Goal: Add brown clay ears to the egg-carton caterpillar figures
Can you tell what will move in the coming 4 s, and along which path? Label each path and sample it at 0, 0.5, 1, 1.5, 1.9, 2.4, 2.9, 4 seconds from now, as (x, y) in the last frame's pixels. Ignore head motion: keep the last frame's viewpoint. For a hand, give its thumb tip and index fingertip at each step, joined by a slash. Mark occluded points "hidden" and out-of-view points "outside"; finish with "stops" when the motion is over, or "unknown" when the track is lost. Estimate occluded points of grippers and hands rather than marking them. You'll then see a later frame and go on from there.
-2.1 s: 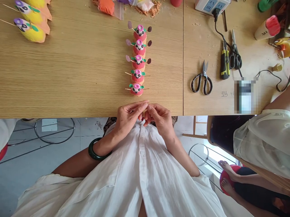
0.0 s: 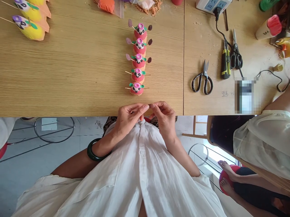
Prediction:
brown oval clay ear: (150, 106) (151, 108) (150, 108) (149, 105) (149, 106) (147, 104) (150, 102) (151, 73)
left hand: (149, 107)/(148, 112) (151, 109)/(151, 112) (152, 111)/(151, 114) (146, 105)/(144, 114) (147, 104)/(147, 112) (147, 102)/(149, 108) (145, 101)/(148, 107) (121, 62)/(127, 64)
right hand: (150, 104)/(152, 109) (151, 104)/(153, 109) (150, 104)/(151, 110) (151, 102)/(150, 110) (147, 106)/(147, 113) (147, 105)/(147, 113) (151, 99)/(151, 108) (149, 71)/(153, 79)

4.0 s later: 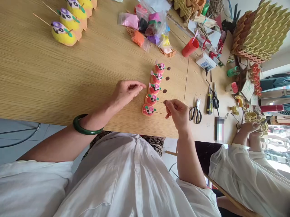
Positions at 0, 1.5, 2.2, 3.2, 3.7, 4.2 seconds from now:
left hand: (143, 87)/(146, 89) (143, 90)/(147, 91) (144, 94)/(149, 92) (144, 92)/(149, 92) (139, 85)/(142, 84) (129, 116)/(134, 114)
right hand: (165, 101)/(165, 107) (162, 100)/(162, 107) (162, 95)/(163, 103) (174, 92)/(164, 103) (175, 100)/(165, 106) (179, 102)/(166, 105)

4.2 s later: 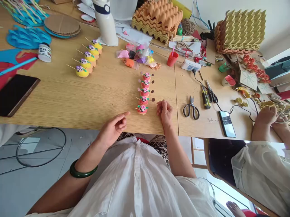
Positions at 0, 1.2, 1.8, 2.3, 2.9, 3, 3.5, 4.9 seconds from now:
brown oval clay ear: hidden (147, 129) (146, 128) (146, 129) (151, 124) (150, 126) (148, 128) (148, 129)
left hand: (125, 115)/(129, 113) (147, 128)/(147, 128) (146, 127)/(144, 134) (147, 127)/(144, 134) (146, 125)/(148, 129) (149, 126)/(149, 131) (148, 125)/(145, 134) (147, 127)/(145, 136)
right hand: (165, 98)/(158, 105) (146, 130)/(146, 126) (145, 131)/(145, 129) (145, 131)/(145, 132) (152, 125)/(149, 124) (149, 127)/(147, 126) (148, 129)/(146, 129) (147, 131)/(145, 130)

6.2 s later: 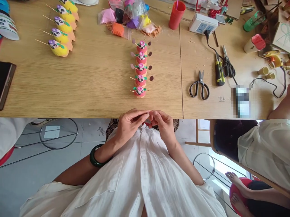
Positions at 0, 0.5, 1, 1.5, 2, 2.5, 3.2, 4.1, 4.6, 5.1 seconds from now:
left hand: (148, 115)/(151, 112) (150, 117)/(152, 114) (147, 115)/(150, 115) (147, 116)/(150, 115) (149, 117)/(151, 117) (147, 114)/(148, 116) (148, 117)/(148, 116) (147, 115)/(145, 121) (145, 115)/(144, 122) (148, 117)/(147, 119)
right hand: (154, 110)/(150, 118) (150, 112)/(149, 122) (149, 114)/(146, 122) (150, 113)/(147, 123) (150, 115)/(147, 122) (152, 113)/(145, 119) (150, 115)/(147, 122) (149, 114)/(149, 117) (147, 114)/(148, 117) (148, 114)/(148, 115)

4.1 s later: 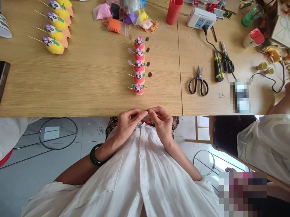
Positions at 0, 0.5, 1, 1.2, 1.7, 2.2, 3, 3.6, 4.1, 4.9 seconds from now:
left hand: (146, 112)/(144, 118) (144, 111)/(143, 119) (147, 114)/(146, 116) (147, 113)/(149, 114) (151, 116)/(148, 119) (152, 118)/(148, 120) (147, 112)/(145, 121) (149, 113)/(149, 115) (146, 111)/(144, 118) (144, 108)/(143, 111)

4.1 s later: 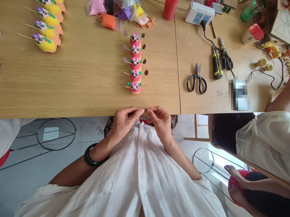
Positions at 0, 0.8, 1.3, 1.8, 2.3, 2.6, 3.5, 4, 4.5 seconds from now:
brown oval clay ear: (145, 110) (141, 108) (140, 105) (141, 104) (140, 104) (137, 101) (125, 70) stops
left hand: (143, 110)/(141, 117) (141, 107)/(141, 110) (139, 105)/(138, 110) (138, 104)/(139, 108) (140, 103)/(140, 106) (135, 100)/(136, 101) (124, 69)/(125, 75) (125, 71)/(124, 80) (124, 68)/(124, 80)
right hand: (146, 109)/(147, 113) (139, 108)/(143, 114) (139, 105)/(141, 111) (140, 102)/(142, 110) (138, 104)/(142, 111) (141, 101)/(141, 106) (155, 93)/(152, 97) stops

